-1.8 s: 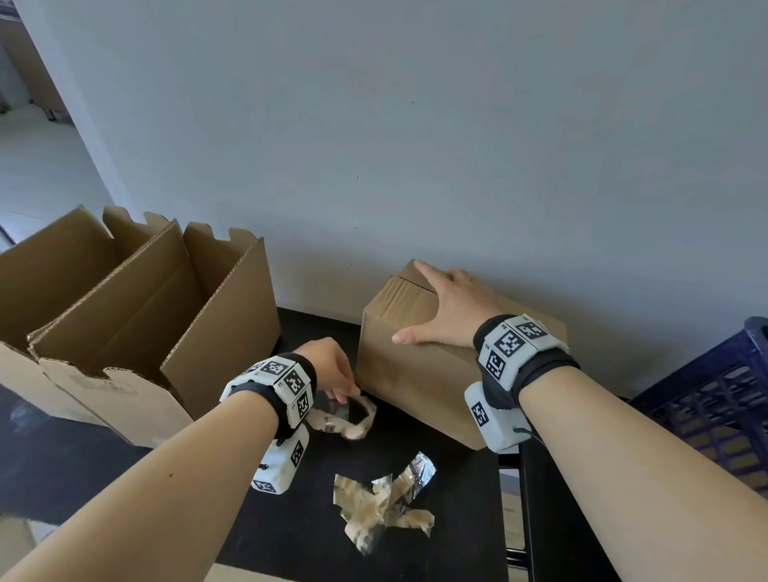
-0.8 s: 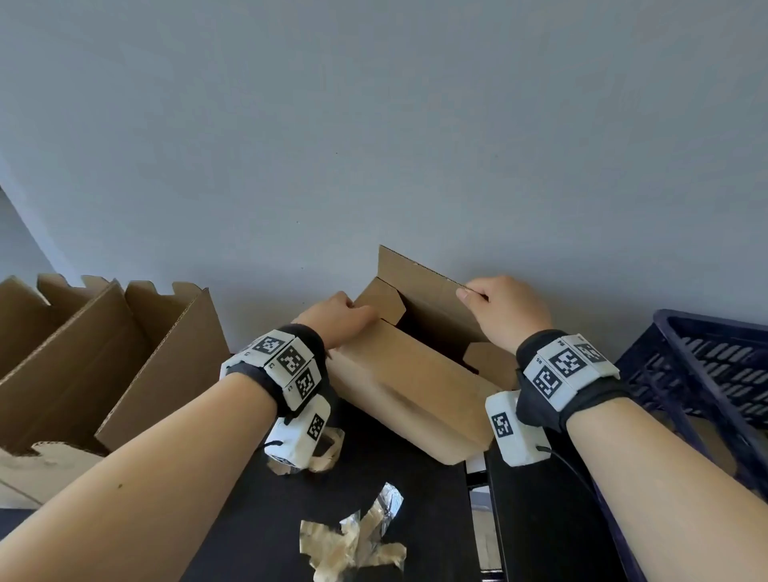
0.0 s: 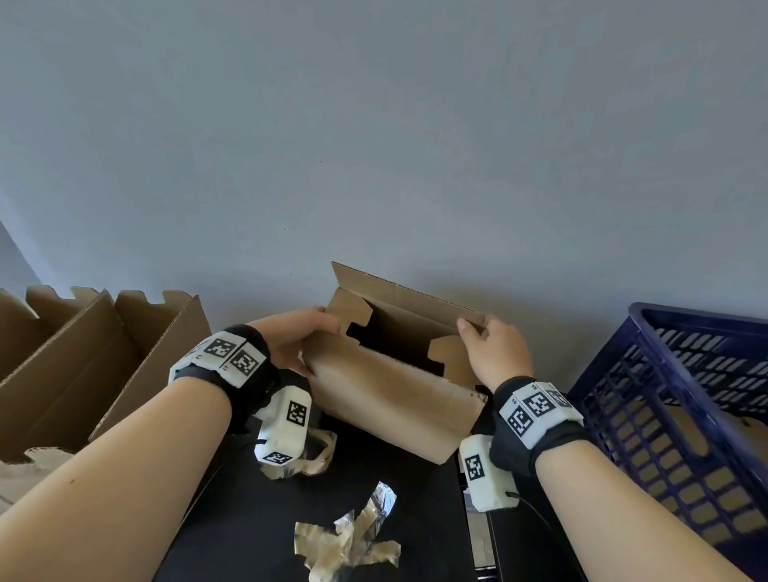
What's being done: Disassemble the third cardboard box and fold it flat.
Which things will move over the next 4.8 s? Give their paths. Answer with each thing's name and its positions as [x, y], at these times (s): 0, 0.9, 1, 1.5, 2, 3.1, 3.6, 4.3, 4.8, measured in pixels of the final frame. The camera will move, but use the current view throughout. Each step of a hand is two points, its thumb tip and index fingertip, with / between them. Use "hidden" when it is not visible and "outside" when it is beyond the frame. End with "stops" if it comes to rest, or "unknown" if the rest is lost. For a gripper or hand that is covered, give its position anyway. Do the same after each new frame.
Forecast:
brown cardboard box: [396, 366] [393, 360] [394, 357] [389, 344] [398, 354] [440, 361] [397, 393] [393, 446] [381, 443]
left hand: [344, 337]/[345, 323] [344, 352]/[318, 305] [339, 350]/[312, 321] [323, 342]/[300, 300] [323, 341]/[339, 324] [328, 348]/[319, 361] [287, 410]/[288, 411] [257, 440]/[262, 413] [340, 480]/[332, 417]
right hand: [461, 316]/[469, 327] [462, 344]/[480, 307] [476, 343]/[472, 329] [474, 332]/[463, 316] [499, 355]/[493, 311] [548, 375]/[543, 359] [504, 418]/[512, 388] [495, 471]/[515, 478] [437, 459]/[480, 454]

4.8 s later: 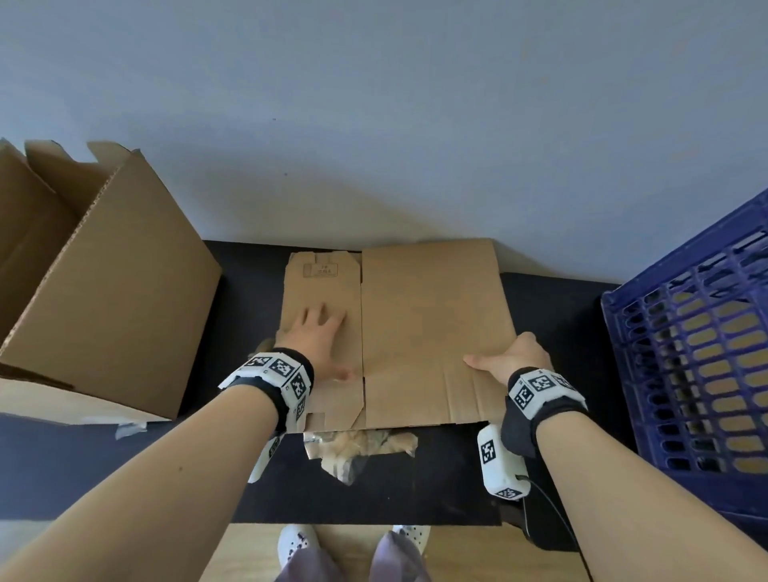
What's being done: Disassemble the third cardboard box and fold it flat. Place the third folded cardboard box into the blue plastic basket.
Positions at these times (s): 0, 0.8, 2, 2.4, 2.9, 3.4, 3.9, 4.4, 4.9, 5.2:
brown cardboard box: [400, 337] [408, 326] [456, 223] [483, 194] outside hidden outside outside outside [764, 407]
left hand: [354, 374]/[343, 307] [285, 362]/[289, 298] [289, 202]/[297, 232] [341, 165]/[331, 177] [591, 29]/[545, 88] unknown
right hand: [462, 357]/[510, 350] [507, 336]/[513, 337] [606, 283]/[609, 279] [687, 262]/[681, 254] outside unknown

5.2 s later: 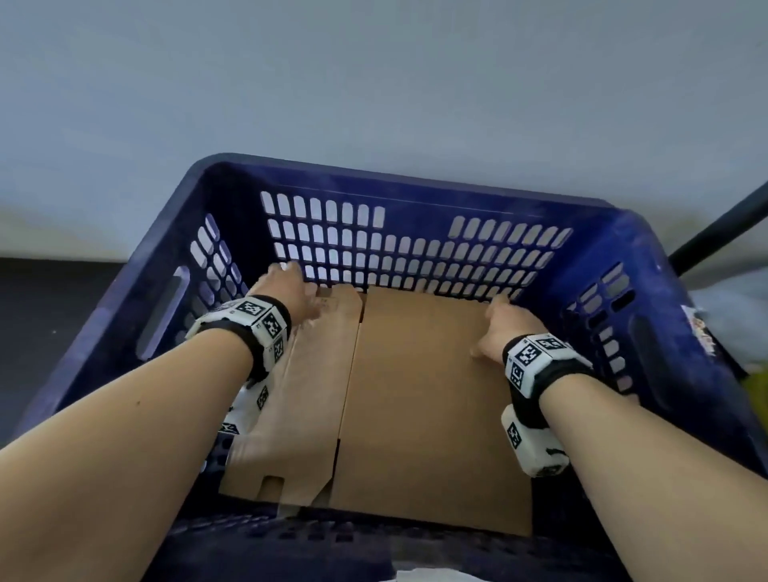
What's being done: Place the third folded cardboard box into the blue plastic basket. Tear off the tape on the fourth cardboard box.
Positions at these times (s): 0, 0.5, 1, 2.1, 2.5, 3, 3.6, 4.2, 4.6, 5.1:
brown cardboard box: [390, 406] [381, 415] [387, 412] [355, 363] [355, 363] hidden hidden hidden hidden hidden
left hand: [321, 312]/[297, 280] [339, 392]/[360, 312] [340, 392]/[360, 311] [121, 94]/[127, 77] outside outside outside outside outside outside
right hand: [475, 350]/[492, 313] [400, 410]/[391, 322] [399, 408]/[390, 321] [202, 57]/[162, 60] outside outside outside outside outside outside

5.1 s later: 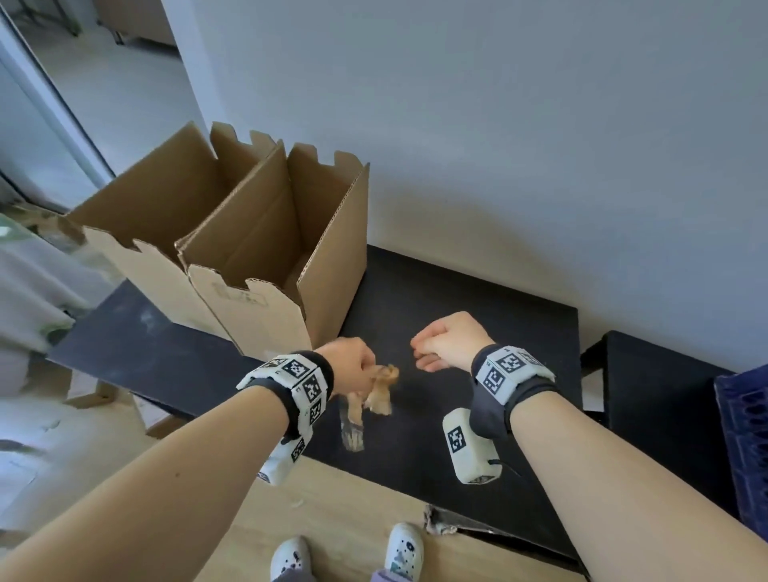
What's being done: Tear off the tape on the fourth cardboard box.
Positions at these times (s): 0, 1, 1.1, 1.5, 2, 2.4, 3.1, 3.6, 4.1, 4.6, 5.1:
brown cardboard box: [282, 252] [284, 264] [291, 262] [332, 274] [399, 291] [445, 294] [474, 279] [473, 274] [488, 289] [453, 287] [410, 276]
curled loop of packing tape: [379, 386] [209, 366] [217, 358] [208, 376] hidden hidden hidden hidden hidden hidden hidden
crumpled crossed strips of packing tape: [364, 406] [221, 384] [227, 374] [227, 385] hidden hidden hidden hidden hidden hidden hidden
long strip of clear packing tape: hidden hidden hidden [304, 385] [341, 392] [393, 399] [563, 240] [573, 236] [564, 218] [489, 197] [435, 212]
left hand: [365, 379]/[363, 386] [197, 354]/[192, 363] [200, 353]/[199, 356] [225, 333]/[220, 331] [299, 291]/[302, 225] [465, 282]/[451, 267] [419, 205]/[393, 223] [419, 215]/[398, 234] [567, 227]/[559, 148] [498, 229]/[498, 182] [422, 227]/[418, 185]
right hand: [418, 352]/[412, 350] [291, 230]/[294, 246] [302, 229]/[297, 235] [381, 229]/[363, 240] [473, 218]/[449, 222] [548, 210]/[525, 214] [612, 218]/[608, 270] [608, 228]/[610, 239] [564, 191]/[567, 196] [494, 190]/[502, 202] [449, 202]/[457, 215]

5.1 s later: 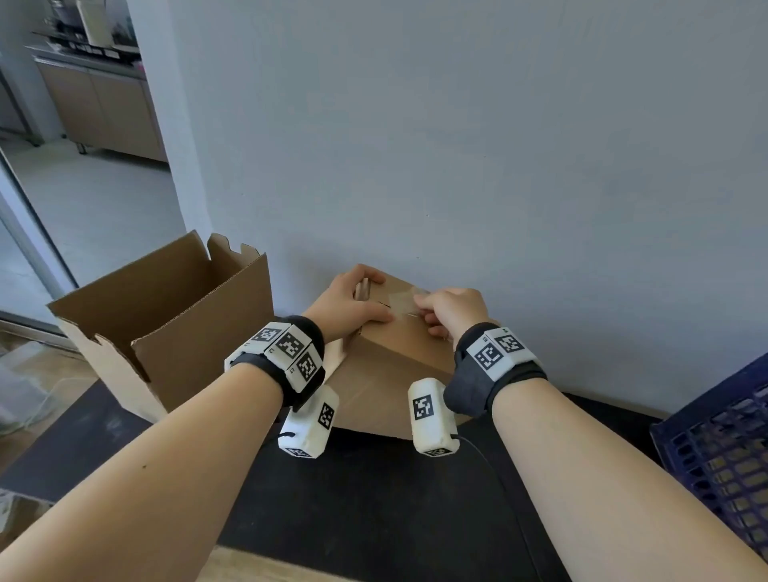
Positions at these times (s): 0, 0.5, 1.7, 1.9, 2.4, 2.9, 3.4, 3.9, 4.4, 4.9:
brown cardboard box: [386, 358] [410, 376] [428, 375] [428, 376] [430, 376] [428, 376] [429, 383] [433, 385] [442, 389] [437, 384]
long strip of clear packing tape: [404, 302] [436, 329] [481, 339] [475, 336] [481, 333] [457, 341] [488, 343] [505, 360] [504, 344] [517, 364]
left hand: [399, 317]/[392, 285] [413, 333]/[414, 293] [446, 357]/[433, 304] [446, 358]/[434, 304] [446, 358]/[434, 306] [447, 358]/[435, 306] [461, 354]/[457, 312] [501, 388]/[479, 316] [509, 375]/[481, 320] [509, 370]/[479, 317]
right hand: [416, 295]/[424, 305] [442, 312]/[447, 323] [546, 345]/[541, 336] [528, 321]/[526, 310] [509, 285]/[489, 279] [450, 338]/[469, 346] [495, 340]/[513, 348] [519, 357]/[522, 364] [505, 330]/[501, 331] [518, 351]/[537, 354]

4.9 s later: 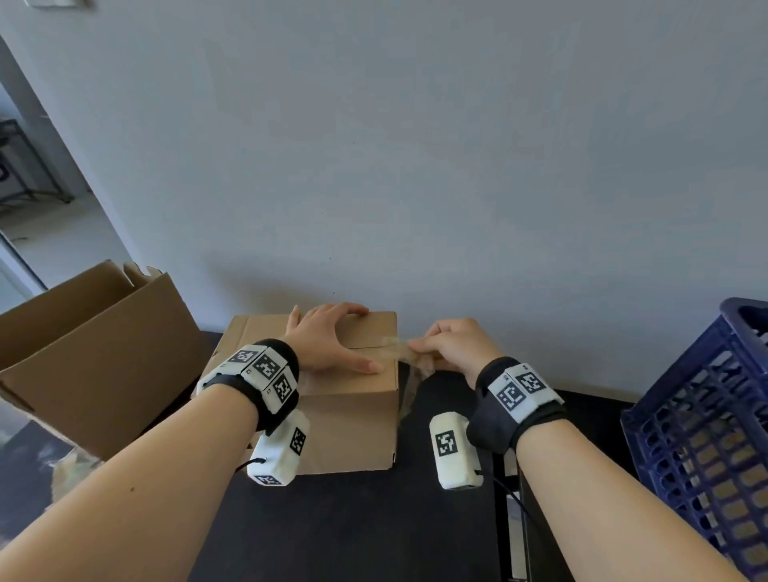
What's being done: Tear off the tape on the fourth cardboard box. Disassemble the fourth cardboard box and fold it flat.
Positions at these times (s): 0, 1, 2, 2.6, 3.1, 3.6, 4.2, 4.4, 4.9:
brown cardboard box: [324, 390] [310, 382] [310, 382] [310, 382] [310, 382] [310, 382] [305, 386] stops
long strip of clear packing tape: [408, 360] [349, 245] [73, 481] [72, 474] [72, 474] hidden hidden hidden hidden
left hand: [385, 368]/[370, 313] [361, 289]/[365, 272] [38, 479]/[27, 480] [66, 443]/[37, 457] [94, 376]/[74, 401] [231, 312]/[222, 311] [255, 319]/[249, 305] [257, 292]/[248, 297] [273, 316]/[254, 291]
right hand: [408, 346]/[423, 347] [352, 230]/[347, 215] [103, 432]/[87, 428] [99, 424]/[73, 426] [93, 366]/[68, 368] [337, 284]/[317, 284] [389, 340]/[390, 310] [384, 314]/[391, 312] [389, 307]/[405, 309]

